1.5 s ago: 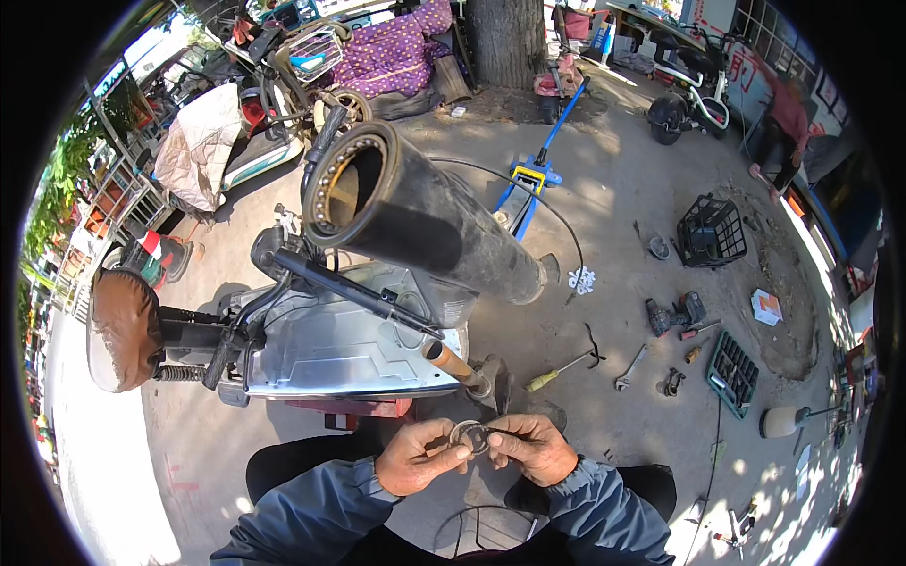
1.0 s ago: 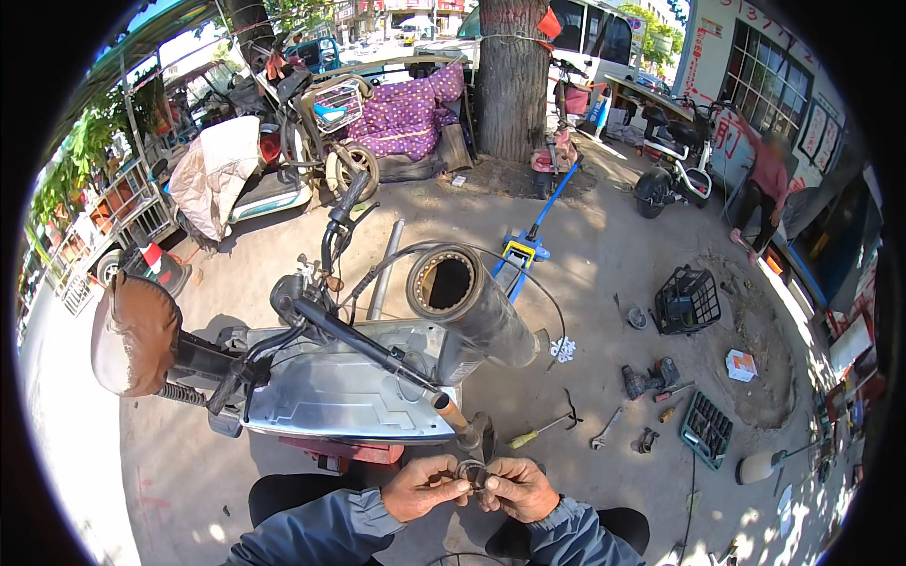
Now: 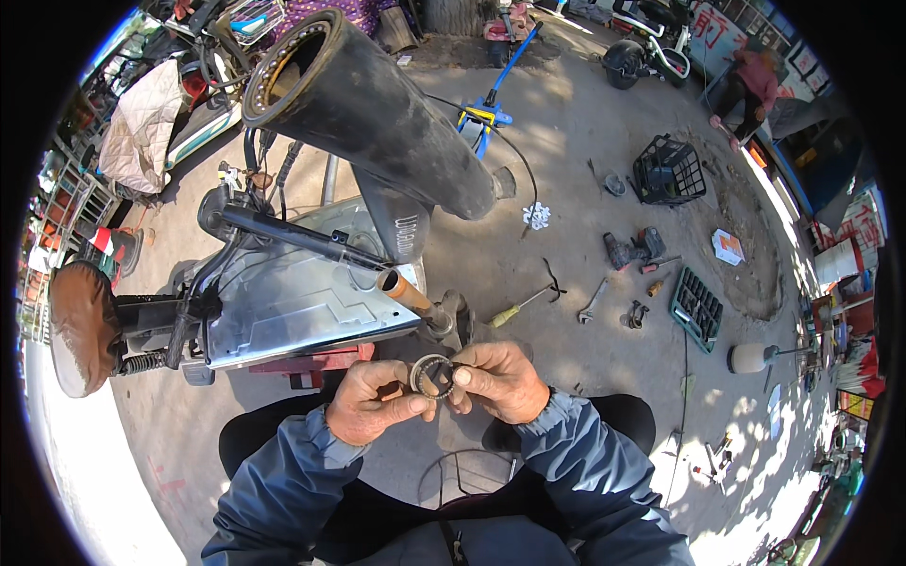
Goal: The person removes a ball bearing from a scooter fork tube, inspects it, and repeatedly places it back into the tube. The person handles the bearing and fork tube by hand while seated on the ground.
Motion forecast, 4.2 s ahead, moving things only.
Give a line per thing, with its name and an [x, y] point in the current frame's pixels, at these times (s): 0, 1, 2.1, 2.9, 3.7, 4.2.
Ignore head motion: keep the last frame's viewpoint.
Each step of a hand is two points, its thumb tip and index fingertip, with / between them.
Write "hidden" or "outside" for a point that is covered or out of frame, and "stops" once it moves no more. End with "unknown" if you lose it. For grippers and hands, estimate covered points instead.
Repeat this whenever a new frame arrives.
caged ball bearing ring: [433, 376] [452, 370] [503, 307] [484, 321] [486, 322] [502, 314]
smooth metal bearing race ring: [430, 376] [426, 372] [413, 344] [424, 359] [378, 281] [408, 296]
left hand: [424, 406]/[433, 392] [406, 380]/[419, 362] [399, 356]/[413, 350] [405, 365]/[421, 353] [363, 300]/[373, 279] [367, 305]/[365, 268]
right hand: [461, 372]/[446, 381] [462, 360]/[447, 360] [521, 308]/[506, 318] [503, 321]/[492, 331] [504, 324]/[496, 336] [522, 317]/[511, 333]

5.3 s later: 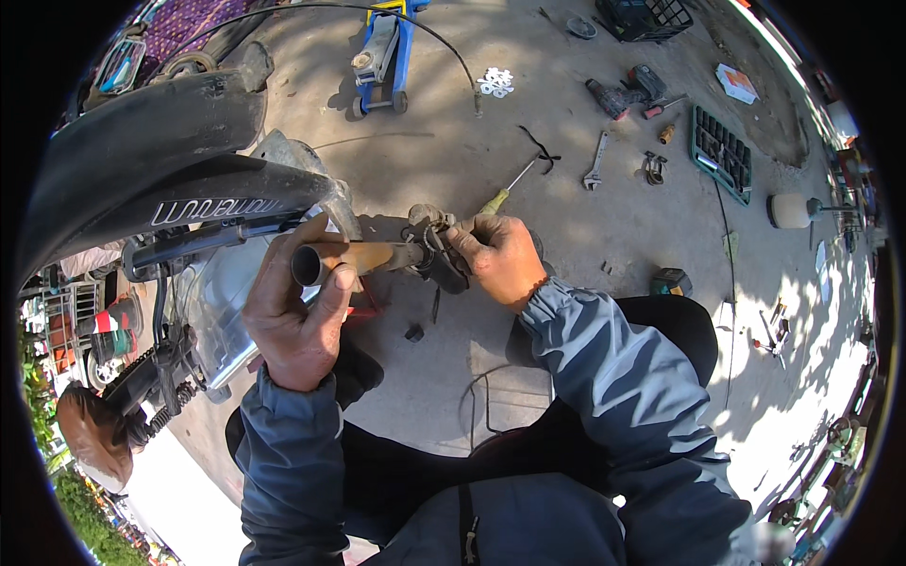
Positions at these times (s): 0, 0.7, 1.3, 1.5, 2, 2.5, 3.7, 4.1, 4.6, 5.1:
caged ball bearing ring: [444, 231] [332, 264] [379, 260] [379, 260] [419, 258] [414, 259] [422, 263] [424, 255] stops
scooter front fork with rusty steering tube: [420, 255] [338, 262] [406, 259] [423, 260] [431, 258] [421, 258] [432, 240] stops
left hand: [349, 268]/[324, 223] [352, 291]/[285, 215] [336, 283]/[322, 244] [322, 284]/[305, 237] [313, 288]/[295, 237] [321, 291]/[294, 238] [323, 377]/[292, 270] [331, 377]/[308, 264] [324, 393]/[309, 266] [332, 377]/[319, 255]
right hand: [453, 233]/[455, 246] [350, 263]/[358, 276] [453, 186]/[443, 198] [489, 199]/[482, 207] [441, 271]/[432, 241] [429, 276]/[426, 243] [423, 285]/[436, 245] [433, 285]/[440, 249] [434, 288]/[440, 249] [426, 290]/[444, 259]

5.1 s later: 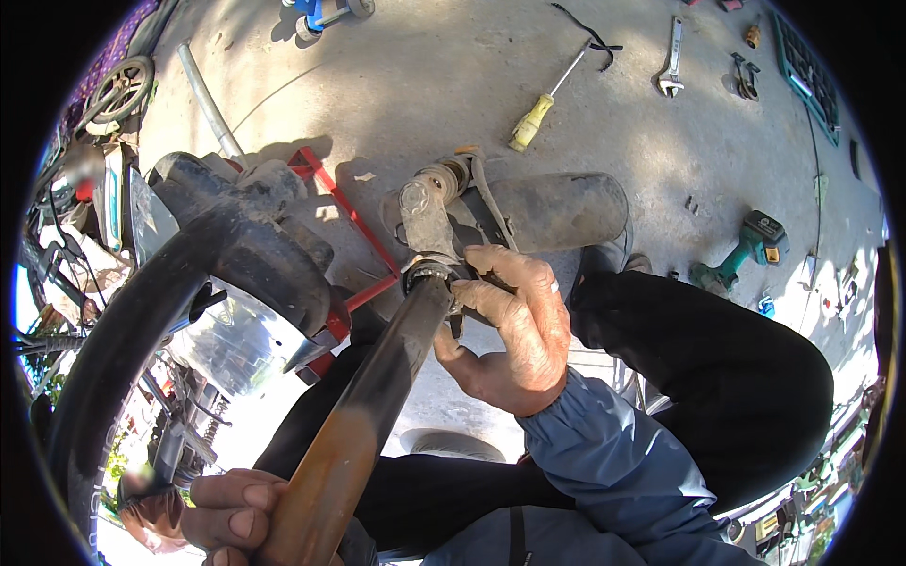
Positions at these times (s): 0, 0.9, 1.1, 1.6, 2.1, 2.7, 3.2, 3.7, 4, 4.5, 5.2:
caged ball bearing ring: [430, 280] [458, 287] [449, 298] [439, 309] [462, 298] [451, 293] [454, 298] [424, 286] [424, 286] [424, 286] [411, 270]
scooter front fork with rusty steering tube: [433, 273] [463, 318] [450, 344] [423, 376] [443, 359] [453, 355] [466, 351] [459, 311] [424, 281] [399, 273] [393, 275]
left hand: outside/[219, 558] outside/[238, 512] outside/[219, 476] [340, 558]/[247, 524] [363, 542]/[266, 519] [317, 554]/[220, 487] [316, 564]/[205, 484] outside/[178, 453] outside/[160, 464] [190, 558]/[152, 473] [186, 547]/[163, 487]
right hand: [445, 323]/[464, 286] [457, 312]/[458, 262] [455, 306]/[458, 250] [452, 301]/[462, 234] [456, 289]/[472, 233] [436, 303]/[474, 220] [445, 294]/[467, 243] [430, 312]/[475, 224] [414, 322]/[448, 242] [397, 323]/[427, 247] [413, 311]/[426, 261]

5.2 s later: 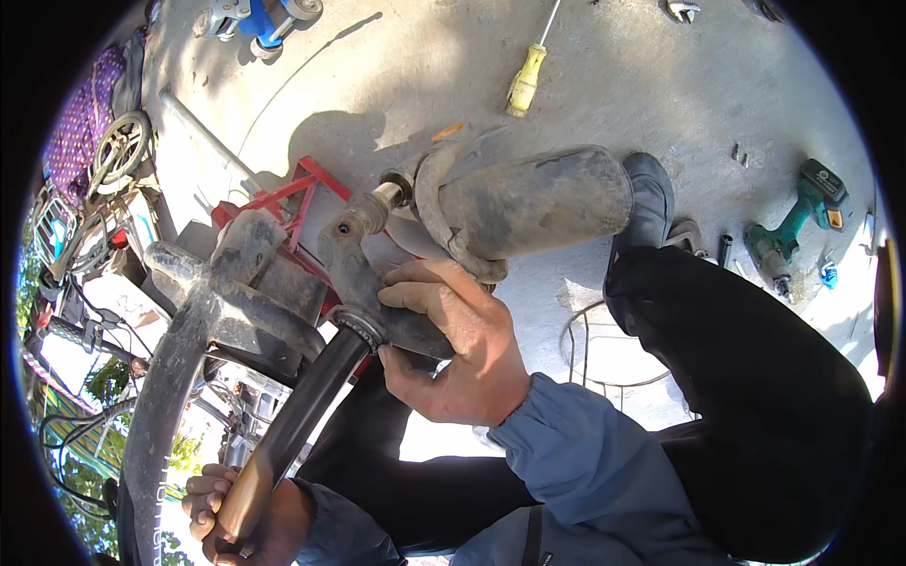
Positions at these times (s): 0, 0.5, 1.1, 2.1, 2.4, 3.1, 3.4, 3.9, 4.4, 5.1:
caged ball bearing ring: [358, 330] [355, 319] [348, 325] [342, 346] [346, 350] [336, 341] stops
scooter front fork with rusty steering tube: [367, 314] [358, 322] [360, 326] [346, 332] [339, 365] [322, 344] [313, 339] stops
left hand: [228, 555]/[206, 515] [211, 562]/[202, 519] outside/[204, 518] [224, 564]/[218, 508] [229, 544]/[222, 487] [228, 544]/[229, 490] [226, 542]/[225, 484] [222, 535]/[221, 475] stops
right hand: [392, 349]/[392, 298] [380, 360]/[379, 300] [383, 376]/[358, 315] [398, 351]/[350, 316] [410, 346]/[367, 303] [400, 337]/[356, 301] [391, 335]/[358, 292] stops

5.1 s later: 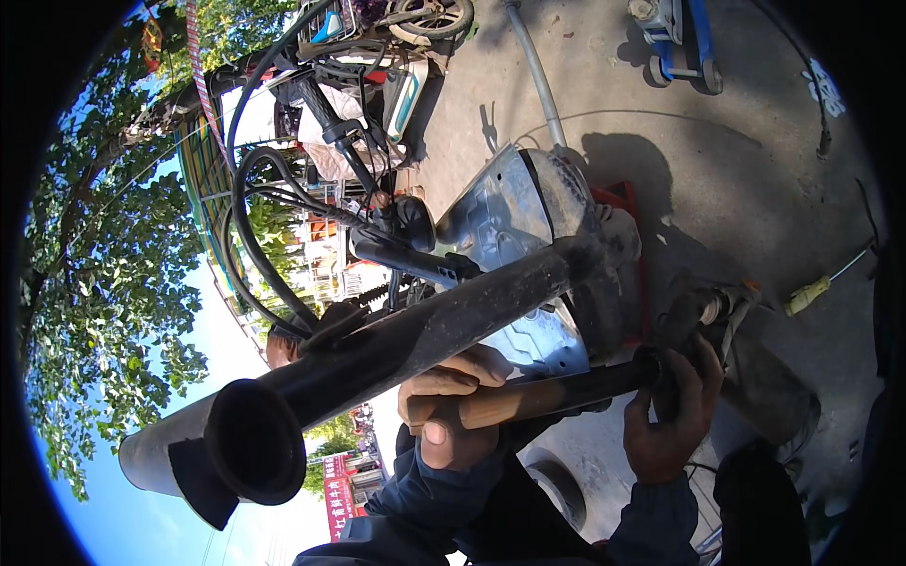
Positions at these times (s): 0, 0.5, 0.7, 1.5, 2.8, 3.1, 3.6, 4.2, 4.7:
caged ball bearing ring: [647, 371] [648, 369] [649, 367] [657, 357] [663, 354] [660, 355] [658, 359] stops
left hand: [430, 440]/[468, 385] [437, 436]/[475, 383] [433, 432]/[469, 380] [561, 429]/[564, 400] [627, 407]/[648, 352] [622, 397]/[645, 351] [619, 405]/[642, 364] [625, 413]/[648, 351] [620, 410]/[643, 360]
right hand: [652, 388]/[672, 351] [654, 388]/[675, 349] [648, 393]/[671, 347] [678, 386]/[697, 341] [674, 383]/[677, 342] [669, 383]/[673, 344] [671, 388]/[667, 348] [676, 376]/[672, 343] [669, 370]/[675, 349]

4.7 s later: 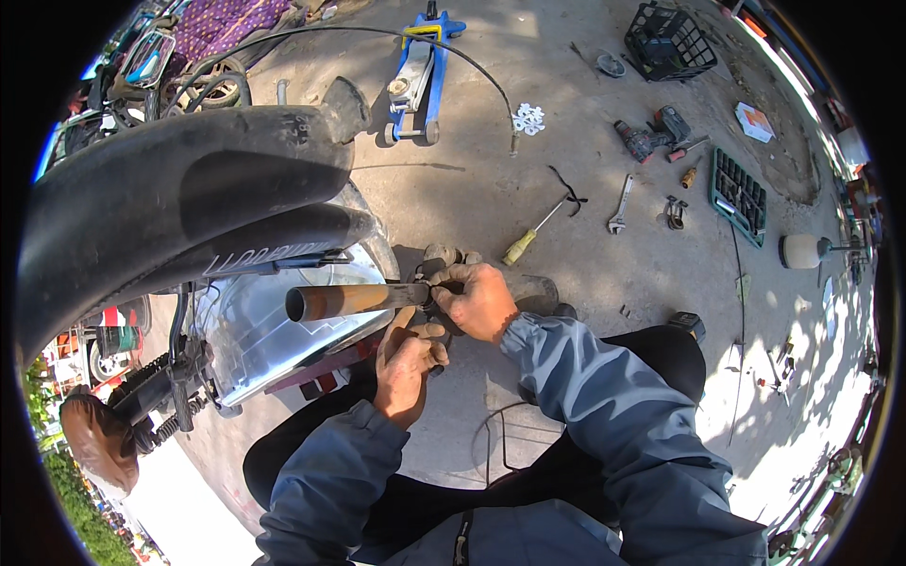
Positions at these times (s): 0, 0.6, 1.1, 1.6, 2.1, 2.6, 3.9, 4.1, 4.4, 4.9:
caged ball bearing ring: [426, 296] [425, 294] [426, 294] [428, 299] [367, 298] [314, 297] [321, 462] [319, 463] [314, 483] [313, 484]
scooter front fork with rusty steering tube: [429, 296] [428, 294] [433, 293] [437, 298] [375, 296] [325, 295] [313, 383] stops
left hand: [421, 340]/[418, 306] [417, 341]/[418, 303] [418, 339]/[420, 305] [413, 331]/[418, 314] [335, 314]/[359, 294] [285, 315]/[311, 307] [278, 503]/[333, 481] [285, 510]/[329, 478] [291, 527]/[324, 496] [293, 533]/[323, 501]
right hand: [442, 293]/[439, 284] [442, 292]/[439, 286] [440, 297]/[441, 287] [441, 300]/[435, 289] [382, 303]/[380, 300] [336, 303]/[331, 299] [370, 466]/[342, 440] [370, 472]/[343, 452] [364, 485]/[332, 466] [362, 488]/[333, 471]

